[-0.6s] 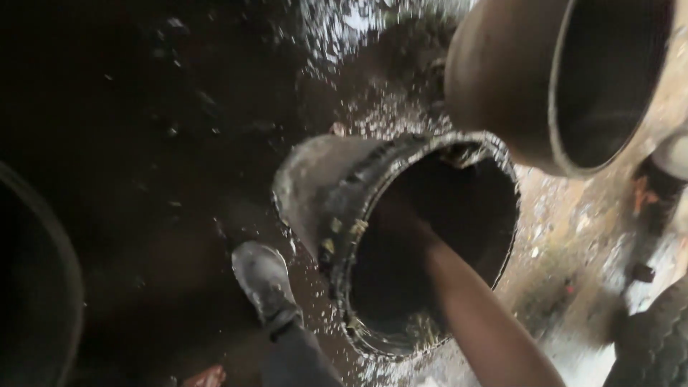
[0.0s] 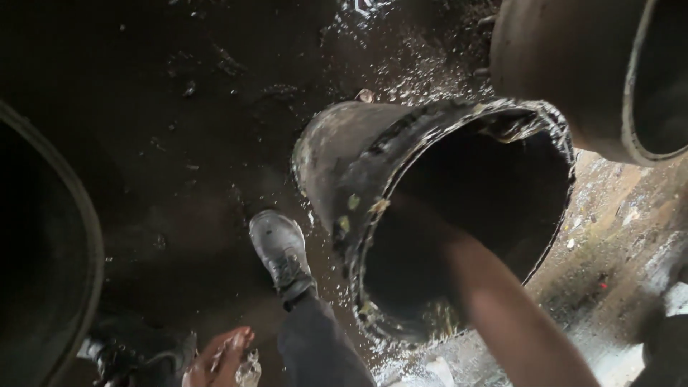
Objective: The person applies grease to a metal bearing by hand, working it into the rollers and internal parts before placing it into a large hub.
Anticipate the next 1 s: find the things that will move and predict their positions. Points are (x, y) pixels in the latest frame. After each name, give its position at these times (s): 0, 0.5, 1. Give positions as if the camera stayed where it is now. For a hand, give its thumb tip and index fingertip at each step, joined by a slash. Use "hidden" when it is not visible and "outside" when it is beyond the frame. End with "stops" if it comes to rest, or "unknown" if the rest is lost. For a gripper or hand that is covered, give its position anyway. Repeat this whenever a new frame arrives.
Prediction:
greasy metal bearing: (247, 372) (242, 380) outside
right hand: (410, 233)/(398, 218) (428, 243)/(405, 225) (473, 227)/(452, 204)

